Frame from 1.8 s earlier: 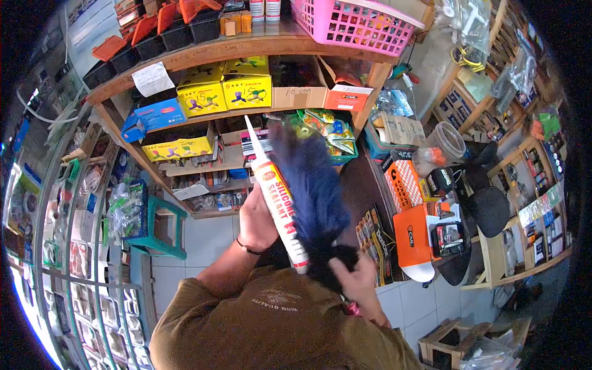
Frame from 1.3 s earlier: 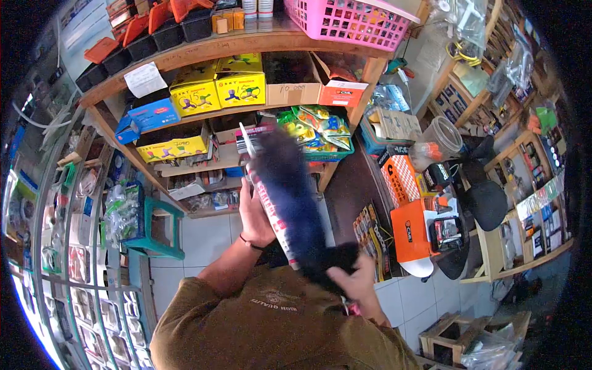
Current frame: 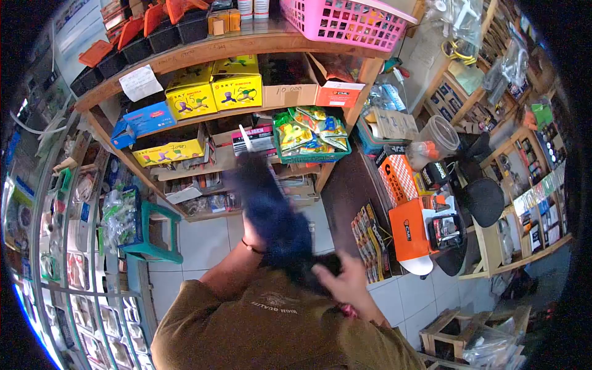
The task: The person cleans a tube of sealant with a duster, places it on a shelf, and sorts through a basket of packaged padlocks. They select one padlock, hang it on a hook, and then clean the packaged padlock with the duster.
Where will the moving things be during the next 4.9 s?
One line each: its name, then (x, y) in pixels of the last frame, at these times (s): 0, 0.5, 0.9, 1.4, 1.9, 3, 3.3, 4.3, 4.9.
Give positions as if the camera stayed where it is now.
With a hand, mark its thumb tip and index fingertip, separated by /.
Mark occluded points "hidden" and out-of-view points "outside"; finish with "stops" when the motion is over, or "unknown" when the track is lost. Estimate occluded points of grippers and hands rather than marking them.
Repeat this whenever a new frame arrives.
white silicone sealant tube: (267, 199) (281, 206) (264, 207) (280, 201) (284, 198) (232, 228) (198, 231) (172, 268) (159, 277)
dark blue feather duster with pink handle: (282, 231) (265, 251) (298, 214) (270, 248) (284, 236) (271, 245) (212, 274) (192, 302) (187, 298)
left hand: (252, 185)/(277, 184) (252, 185)/(282, 183) (245, 183)/(278, 177) (249, 184)/(277, 177) (259, 190)/(286, 187) (212, 210)/(239, 194) (176, 232)/(198, 220) (148, 271)/(165, 256) (145, 287)/(155, 266)
right hand: (318, 265)/(320, 253) (306, 292)/(305, 278) (326, 263)/(328, 247) (319, 280)/(320, 264) (324, 287)/(325, 271) (308, 298)/(308, 280) (260, 314)/(260, 295) (237, 334)/(233, 314) (232, 336)/(230, 319)

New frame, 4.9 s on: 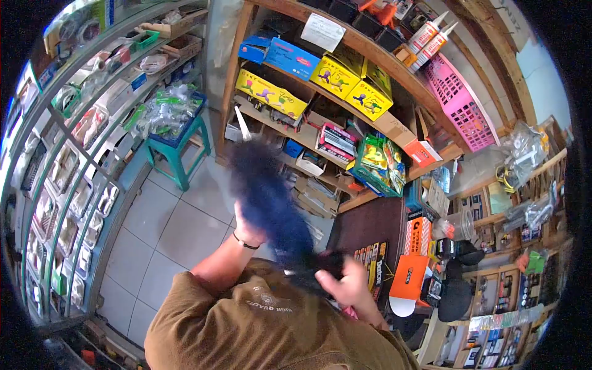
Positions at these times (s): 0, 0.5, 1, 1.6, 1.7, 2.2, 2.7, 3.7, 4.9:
white silicone sealant tube: (270, 187) (264, 193) (258, 199) (254, 198) (268, 188) (268, 191) (261, 202) (269, 202) (356, 201)
dark blue feather duster with pink handle: (282, 222) (258, 252) (291, 218) (282, 218) (266, 236) (264, 242) (300, 217) (270, 235) (347, 243)
left hand: (238, 185)/(275, 174) (239, 182)/(268, 175) (239, 175)/(275, 165) (238, 172)/(267, 166) (239, 176)/(268, 167) (239, 177)/(273, 167) (241, 184)/(271, 176) (255, 199)/(274, 194) (342, 181)/(362, 183)
right hand: (317, 277)/(318, 260) (307, 287)/(306, 264) (314, 274)/(315, 258) (312, 279)/(311, 255) (311, 279)/(309, 255) (311, 293)/(306, 271) (320, 277)/(318, 260) (312, 282)/(310, 263) (383, 270)/(376, 252)

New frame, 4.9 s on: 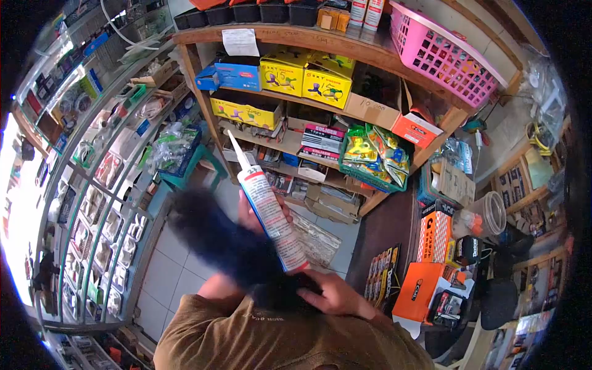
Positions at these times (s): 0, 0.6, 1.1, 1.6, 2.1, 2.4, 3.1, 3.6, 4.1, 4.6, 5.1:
white silicone sealant tube: (268, 209) (298, 209) (315, 213) (314, 222) (291, 207) (254, 192) (194, 164) (205, 153) (235, 163) (241, 167) (238, 175)
dark blue feather duster with pink handle: (243, 256) (276, 254) (303, 251) (356, 233) (285, 242) (242, 232) (227, 167) (221, 183) (213, 197) (233, 187) (258, 185)
left hand: (246, 190)/(273, 187) (274, 190)/(303, 188) (285, 193)/(317, 193) (292, 197)/(327, 196) (262, 195)/(294, 191) (225, 180)/(256, 174) (177, 152)/(196, 143) (201, 138)/(220, 137) (223, 147)/(241, 148) (232, 148)/(252, 150) (227, 151)/(257, 153)
right hand: (302, 293)/(297, 269) (329, 294)/(330, 271) (340, 304)/(340, 282) (347, 305)/(349, 282) (320, 300)/(324, 277) (282, 286)/(283, 264) (231, 232)/(237, 218) (219, 241)/(228, 221) (220, 252)/(227, 231) (228, 245)/(236, 224) (238, 244)/(251, 230)

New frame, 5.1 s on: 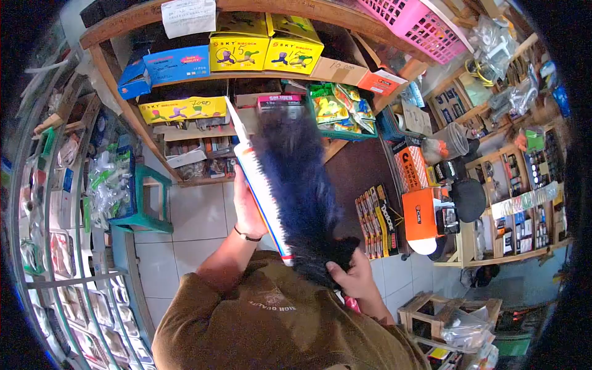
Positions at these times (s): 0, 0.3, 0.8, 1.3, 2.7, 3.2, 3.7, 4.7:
white silicone sealant tube: (262, 191) (270, 193) (279, 200) (282, 191) (278, 193) (278, 193) (267, 192) (274, 196)
dark blue feather duster with pink handle: (304, 194) (339, 202) (313, 209) (286, 229) (285, 227) (267, 242) (294, 220) (294, 224)
left hand: (231, 168)/(269, 156) (249, 173)/(274, 175) (262, 173)/(292, 165) (254, 179)/(285, 170) (252, 178)/(286, 170) (253, 176)/(285, 174) (258, 179)/(282, 172) (259, 184)/(289, 176)
right hand: (326, 265)/(326, 245) (349, 257)/(353, 237) (331, 269)/(331, 252) (320, 284)/(317, 261) (323, 283)/(319, 263) (317, 292)/(308, 268) (325, 278)/(322, 256) (326, 280)/(326, 258)

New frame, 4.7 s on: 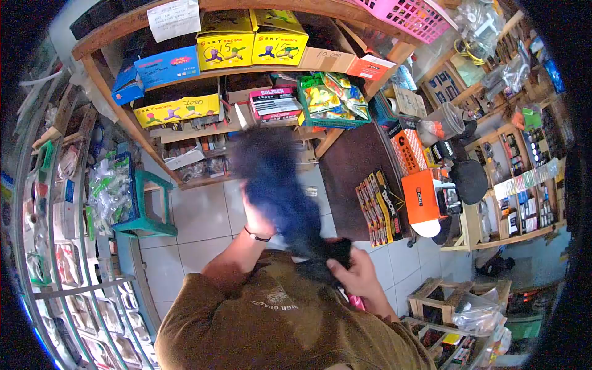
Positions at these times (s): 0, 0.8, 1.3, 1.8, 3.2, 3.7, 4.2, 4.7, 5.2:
white silicone sealant tube: (268, 183) (275, 190) (265, 183) (273, 153) (247, 174) (276, 163) (230, 152) (175, 153) (152, 148)
dark blue feather duster with pink handle: (290, 208) (306, 202) (299, 192) (273, 201) (269, 205) (295, 179) (278, 161) (262, 47) (245, 33)
left hand: (252, 172)/(281, 162) (258, 167)/(289, 166) (252, 170)/(280, 158) (263, 150)/(276, 142) (227, 170)/(253, 155) (267, 165)/(291, 150) (238, 150)/(239, 137) (178, 156)/(181, 152) (154, 148)/(156, 138)
right hand: (326, 264)/(324, 241) (336, 262)/(335, 242) (329, 257)/(328, 233) (333, 247)/(329, 228) (317, 255)/(312, 235) (344, 224)/(336, 206) (364, 197)/(353, 194) (276, 76)/(271, 75) (190, 127)/(195, 110)

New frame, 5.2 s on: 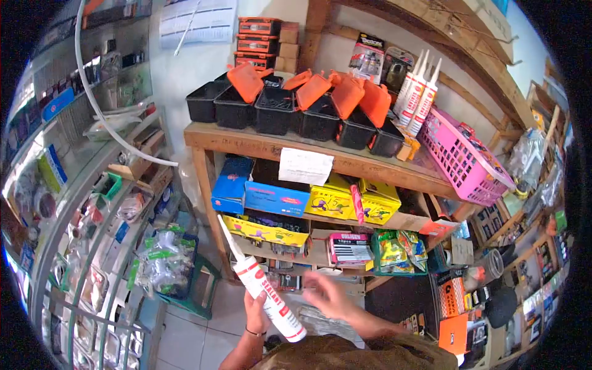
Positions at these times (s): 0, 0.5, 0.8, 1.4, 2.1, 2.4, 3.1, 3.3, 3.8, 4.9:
white silicone sealant tube: (265, 293) (429, 202) (449, 136) (423, 103) (418, 100) (420, 102) stops
left hand: (264, 291)/(263, 278) (335, 268)/(336, 244) (364, 230)/(360, 220) (423, 205)/(416, 200) (427, 220)/(423, 216) (412, 239)/(407, 234) (263, 337)/(265, 337) (256, 348)/(260, 348) (384, 260)/(380, 255) (457, 138)/(461, 141)
right hand: (308, 291)/(310, 271) (416, 225)/(426, 207) (446, 142)/(451, 139) (414, 118)/(432, 115) (413, 129)/(418, 125) (412, 132)/(420, 127) (381, 343)/(382, 339) (410, 302)/(414, 295) (482, 243)/(484, 238) (494, 154)/(490, 151)

